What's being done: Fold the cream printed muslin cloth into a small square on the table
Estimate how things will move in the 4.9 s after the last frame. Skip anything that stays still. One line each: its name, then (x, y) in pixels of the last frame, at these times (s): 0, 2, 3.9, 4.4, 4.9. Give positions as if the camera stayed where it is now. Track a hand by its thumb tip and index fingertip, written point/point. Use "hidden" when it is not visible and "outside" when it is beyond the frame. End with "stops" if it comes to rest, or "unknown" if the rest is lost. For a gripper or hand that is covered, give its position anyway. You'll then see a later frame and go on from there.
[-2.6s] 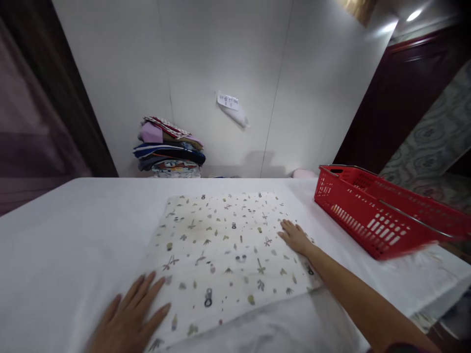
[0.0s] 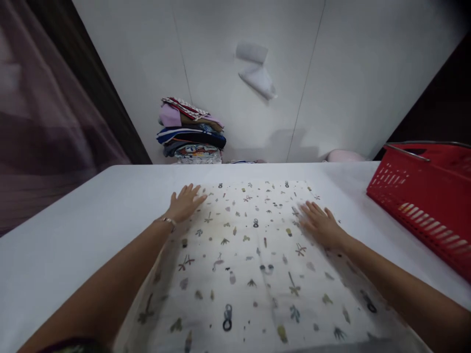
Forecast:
cream printed muslin cloth: (258, 255) (245, 242) (243, 246) (245, 245) (249, 244)
right hand: (304, 221)/(301, 207) (343, 229)/(344, 230) (373, 261)/(378, 267) (392, 279)/(396, 281) (410, 302)/(404, 284)

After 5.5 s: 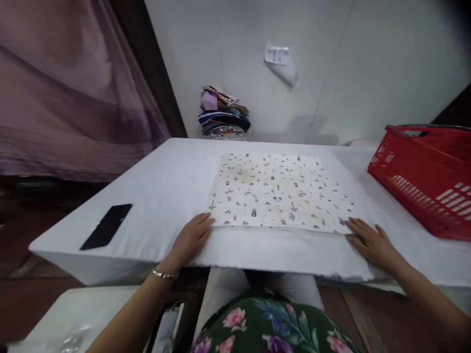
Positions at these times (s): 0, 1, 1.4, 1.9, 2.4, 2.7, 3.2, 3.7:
left hand: (209, 230)/(214, 221) (205, 223)/(210, 214) (206, 218)/(212, 210) (205, 219)/(211, 214) (200, 229)/(210, 221) (216, 225)/(227, 212) (337, 240)/(340, 230) (375, 236)/(360, 214)
right hand: (351, 238)/(345, 223) (360, 232)/(344, 221) (357, 226)/(345, 220) (361, 228)/(353, 230) (370, 243)/(354, 232) (361, 224)/(363, 224) (359, 220)/(361, 220) (360, 208)/(365, 212)

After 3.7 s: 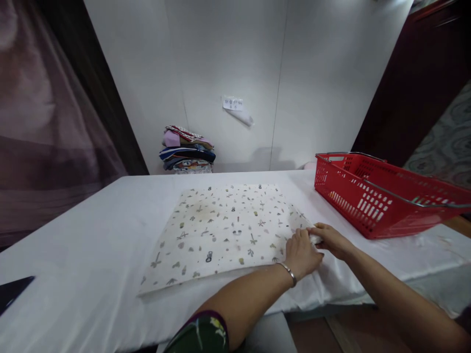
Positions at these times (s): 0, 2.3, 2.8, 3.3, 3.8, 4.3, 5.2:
cream printed muslin cloth: (230, 227) (209, 224) (196, 238) (196, 243) (193, 239) (192, 227) (197, 228)
left hand: (322, 254)/(309, 234) (196, 249)/(195, 259) (151, 279)/(149, 290) (146, 283)/(150, 296) (142, 283)/(145, 296) (138, 282)/(136, 289) (165, 242)/(160, 246)
right hand: (306, 229)/(311, 231) (221, 170)/(223, 162) (185, 189)/(188, 180) (177, 197)/(183, 189) (171, 212)/(173, 206) (163, 261)/(166, 245) (230, 267)/(228, 242)

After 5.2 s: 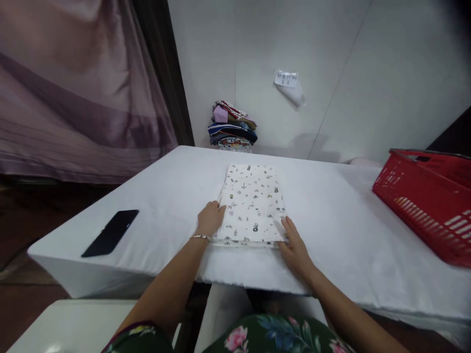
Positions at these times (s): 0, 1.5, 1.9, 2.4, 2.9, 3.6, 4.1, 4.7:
cream printed muslin cloth: (252, 201) (269, 220) (264, 219) (265, 221) (268, 221) (283, 199) (281, 195) (281, 206)
left hand: (224, 206)/(218, 209) (240, 233)/(237, 234) (240, 229)/(236, 233) (235, 205)/(228, 206) (233, 178)/(225, 176) (236, 176)/(230, 174) (232, 173)/(230, 172) (234, 198)/(234, 195)
right hand: (281, 242)/(281, 220) (329, 246)/(325, 234) (304, 236)/(300, 219) (296, 234)/(294, 221) (304, 225)/(306, 226) (318, 189)/(321, 189) (312, 237)/(302, 227) (311, 249)/(305, 241)

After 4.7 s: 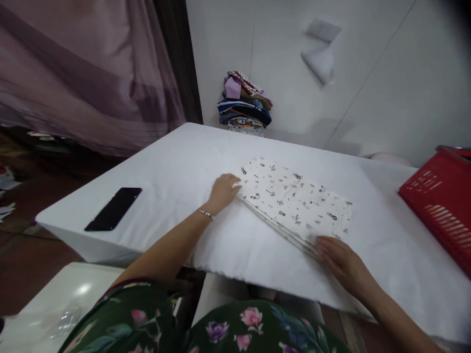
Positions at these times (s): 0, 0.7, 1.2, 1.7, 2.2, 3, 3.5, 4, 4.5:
cream printed muslin cloth: (293, 201) (291, 202) (290, 200) (290, 200) (288, 199) (288, 200) (288, 200) (287, 200) (283, 197)
left hand: (241, 186)/(241, 183) (261, 206)/(262, 209) (260, 211)/(262, 210) (263, 205)/(261, 208) (276, 221)/(273, 223) (273, 223)/(272, 226) (274, 223)/(272, 226) (271, 224)/(271, 227) (272, 220)/(272, 224)
right hand: (322, 252)/(315, 242) (297, 232)/(292, 228) (297, 234)/(291, 231) (299, 229)/(294, 226) (301, 225)/(299, 224) (295, 236)/(291, 230) (296, 226)/(290, 223) (294, 242)/(289, 229) (332, 258)/(321, 243)

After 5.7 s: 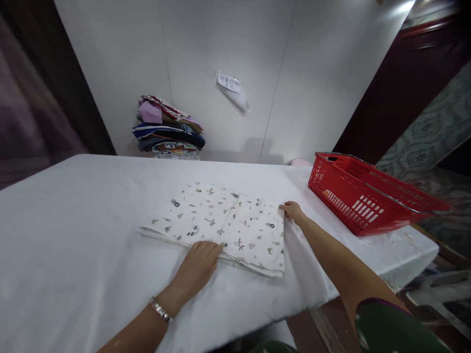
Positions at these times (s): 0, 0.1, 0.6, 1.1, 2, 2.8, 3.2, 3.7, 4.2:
cream printed muslin cloth: (224, 224) (224, 222) (229, 225) (235, 228) (233, 225) (228, 226) (228, 228) (235, 234) (237, 238)
left hand: (211, 258)/(224, 249) (211, 258)/(223, 252) (215, 261)/(221, 257) (164, 245)/(169, 238) (144, 231)/(141, 228) (150, 228)/(144, 223) (147, 231)/(147, 227) (148, 257)/(151, 247) (173, 213)/(161, 209)
right hand: (279, 204)/(281, 206) (279, 205)/(281, 205) (251, 234)/(247, 220) (242, 259)/(236, 242) (240, 259)/(236, 242) (234, 268)/(228, 256) (278, 239)/(282, 228) (286, 233)/(289, 220) (277, 207)/(284, 202)

